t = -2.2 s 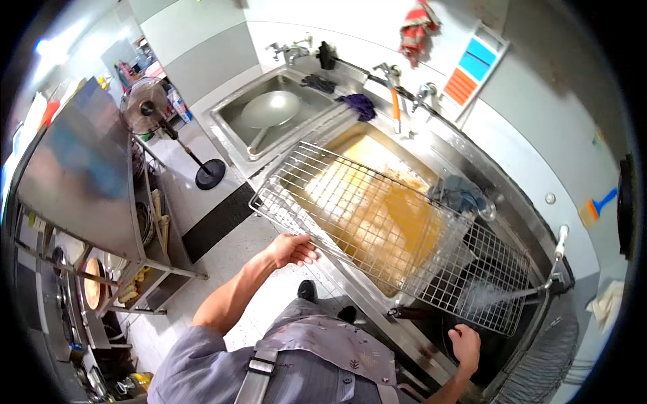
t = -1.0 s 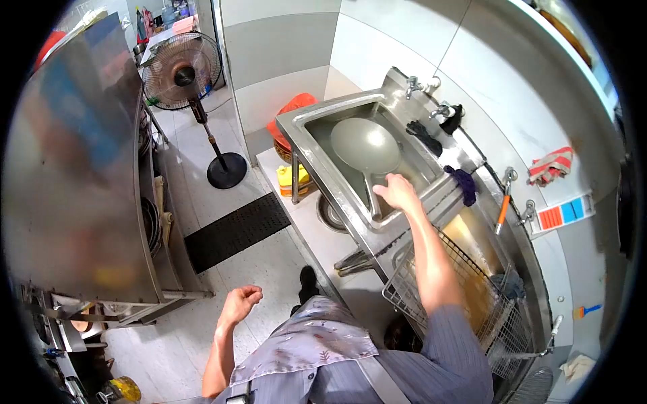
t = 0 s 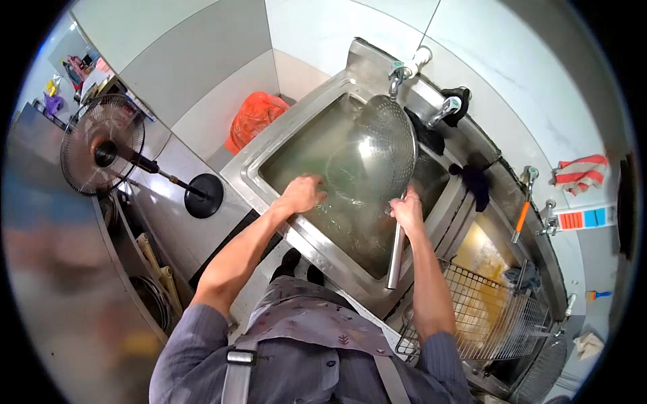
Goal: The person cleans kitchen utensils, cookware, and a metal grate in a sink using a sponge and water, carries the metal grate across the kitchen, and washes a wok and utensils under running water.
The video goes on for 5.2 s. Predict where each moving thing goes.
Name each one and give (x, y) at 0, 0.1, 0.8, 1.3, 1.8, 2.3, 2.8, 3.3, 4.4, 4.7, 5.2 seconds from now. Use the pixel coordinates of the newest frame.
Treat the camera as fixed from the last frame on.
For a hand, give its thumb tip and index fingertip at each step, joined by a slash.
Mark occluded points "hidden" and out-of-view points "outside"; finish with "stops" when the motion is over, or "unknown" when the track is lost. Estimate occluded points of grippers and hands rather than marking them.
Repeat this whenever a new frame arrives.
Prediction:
large perforated steel skimmer: (382, 149) (380, 146) (362, 145) (357, 145) (368, 160) (395, 180) (407, 198) (392, 201) (464, 269) (469, 265) (469, 248)
round metal ring stand: hidden hidden hidden (353, 191) (352, 164) (361, 210) (361, 187) (390, 184) (459, 273) (462, 270) (463, 249)
left hand: (325, 195)/(322, 184) (323, 181)/(320, 166) (334, 159)/(334, 161) (323, 160)/(328, 157) (330, 166)/(334, 160) (345, 196)/(341, 196) (369, 157)/(381, 152) (416, 153)/(422, 145) (386, 222)/(384, 224) (393, 225)/(393, 229) (379, 203)/(387, 213)
right hand: (395, 200)/(397, 193) (394, 198)/(396, 191) (364, 191)/(374, 189) (358, 201)/(361, 199) (376, 219)/(383, 211) (419, 245)/(435, 222) (404, 263)/(420, 242) (370, 267)/(376, 260) (416, 328)/(413, 325) (416, 326)/(417, 320) (425, 313)/(424, 309)

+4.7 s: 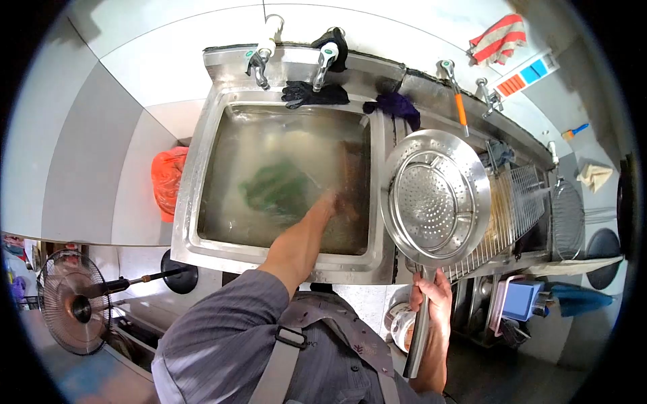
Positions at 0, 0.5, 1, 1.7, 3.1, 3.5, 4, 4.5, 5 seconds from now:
large perforated steel skimmer: (436, 198) (432, 192) (397, 198) (347, 222) (449, 306) (538, 320) (560, 307) (571, 270) (565, 239)
round metal ring stand: (433, 204) (420, 186) (379, 187) (317, 203) (418, 263) (521, 286) (547, 286) (557, 265) (551, 235)
bamboo wok brush and steel ladle: (349, 187) (326, 186) (289, 202) (324, 223) (397, 264) (507, 291) (541, 290) (552, 263) (548, 234)
left hand: (345, 192)/(347, 195) (316, 189)/(330, 191) (279, 208)/(302, 197) (332, 255)/(323, 216) (389, 296)/(400, 282) (508, 314)/(509, 304) (537, 309)/(537, 283) (551, 265)/(548, 259) (548, 241)/(544, 245)
right hand: (422, 281)/(420, 273) (422, 265)/(420, 261) (399, 253)/(400, 245) (355, 255)/(356, 253) (399, 311)/(397, 307) (490, 322)/(492, 320) (528, 307)/(527, 304) (545, 275)/(543, 274) (542, 246)/(540, 247)

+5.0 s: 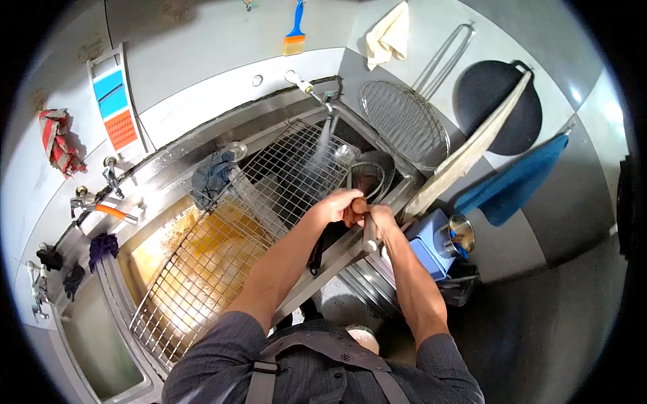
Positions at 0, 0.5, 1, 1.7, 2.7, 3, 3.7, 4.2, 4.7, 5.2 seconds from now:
long metal wire grate: (238, 232) (251, 226) (241, 242) (216, 288) (155, 305) (142, 332) (130, 335) (128, 332) (130, 330) (130, 327)
large perforated steel skimmer: (370, 177) (336, 183) stops
bamboo wok brush and steel ladle: (357, 184) (331, 198) stops
green striped cleaning cloth: (120, 360) (120, 360) (120, 360) (120, 360) (120, 360) (120, 360) (120, 360) (96, 364) (108, 325) (122, 322)
left hand: (362, 192)/(364, 201) (284, 239)/(270, 220) (222, 305)/(195, 300) (179, 332)/(165, 330) (106, 339)/(101, 323) (107, 383)/(109, 383) (120, 390)/(122, 388) (70, 350)/(70, 345) (115, 335)/(109, 330) (124, 344)/(120, 332)
right hand: (364, 204)/(361, 208) (351, 186)/(351, 177) (300, 190)/(303, 178) (307, 219)/(314, 217) (209, 302)/(226, 298) (215, 348)/(230, 345) (177, 342)/(192, 336) (139, 334)/(150, 324) (142, 332)/(152, 322) (137, 327)/(146, 316)

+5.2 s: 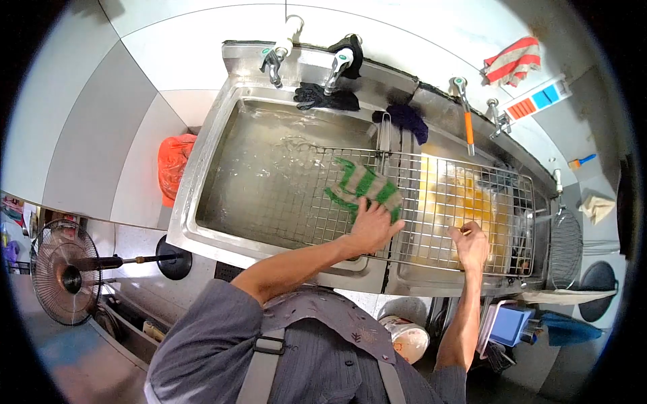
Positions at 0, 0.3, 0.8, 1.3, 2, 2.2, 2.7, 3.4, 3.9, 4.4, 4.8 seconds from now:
long metal wire grate: (394, 207) (392, 206) (394, 208) (401, 209) (421, 207) (412, 210) (400, 211) (406, 212) (398, 209) (429, 226) (453, 235)
green striped cleaning cloth: (364, 189) (343, 149) (331, 179) (317, 215) (457, 168) (376, 147) (262, 156) (437, 228) (334, 212) (265, 218) (293, 198)
left hand: (400, 222)/(390, 204) (358, 160)/(350, 155) (266, 176)/(259, 175) (332, 221)/(320, 228) (455, 178)/(454, 172) (374, 155)/(365, 157) (267, 162)/(265, 153) (459, 253)/(460, 248) (329, 199)/(331, 192) (264, 195)/(265, 193) (312, 176)/(309, 156)
right hand: (453, 229)/(466, 230) (453, 229)/(465, 230) (452, 232)/(464, 231) (455, 227)/(465, 226) (458, 227)/(465, 229) (459, 231)/(465, 232) (460, 230)/(465, 230) (459, 229)/(464, 228) (460, 230)/(465, 229) (507, 260)/(513, 257) (526, 300)/(536, 297)

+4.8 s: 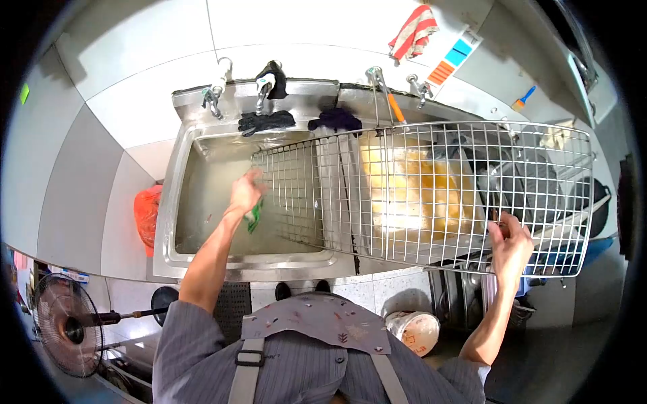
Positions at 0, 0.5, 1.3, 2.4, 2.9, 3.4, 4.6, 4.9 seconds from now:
long metal wire grate: (394, 194) (348, 196) (355, 197) (329, 205) (333, 202) (336, 197) (352, 201) (343, 200)
green striped cleaning cloth: (254, 212) (229, 219) (229, 244) hidden (279, 190) (241, 182) (342, 177) (242, 196)
left hand: (264, 188)/(258, 172) (251, 199)/(252, 180) (239, 223)/(230, 205) (227, 200)/(222, 208) (296, 196)/(298, 183) (235, 181)/(235, 180) (330, 170)/(335, 158) (232, 192)/(229, 190)
right hand: (493, 225)/(503, 219) (490, 212)/(500, 204) (460, 195)/(466, 183) (447, 196)/(430, 175) (447, 197)/(431, 177) (444, 194)/(430, 177) (440, 185)/(425, 175) (439, 186)/(423, 176)

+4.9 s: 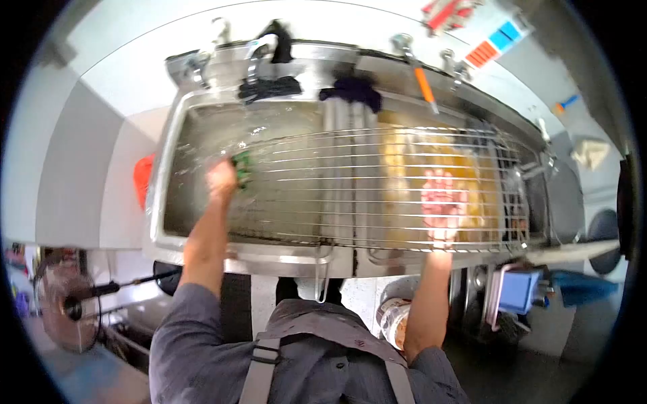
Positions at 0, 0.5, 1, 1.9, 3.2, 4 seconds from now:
long metal wire grate: (349, 189) (384, 189) (408, 184) (369, 187) (316, 186) (363, 212)
green striped cleaning cloth: (241, 170) (342, 149) (503, 194) (278, 176) (378, 218) (383, 228)
left hand: (229, 165)/(227, 162) (337, 143)/(336, 139) (513, 220)/(520, 219) (262, 180)/(256, 176) (192, 210)/(176, 202) (159, 206)/(160, 224)
right hand: (464, 190)/(448, 174) (463, 190)/(451, 176) (458, 192)/(448, 179) (472, 209)/(454, 194) (388, 231)/(384, 204) (387, 237)/(392, 224)

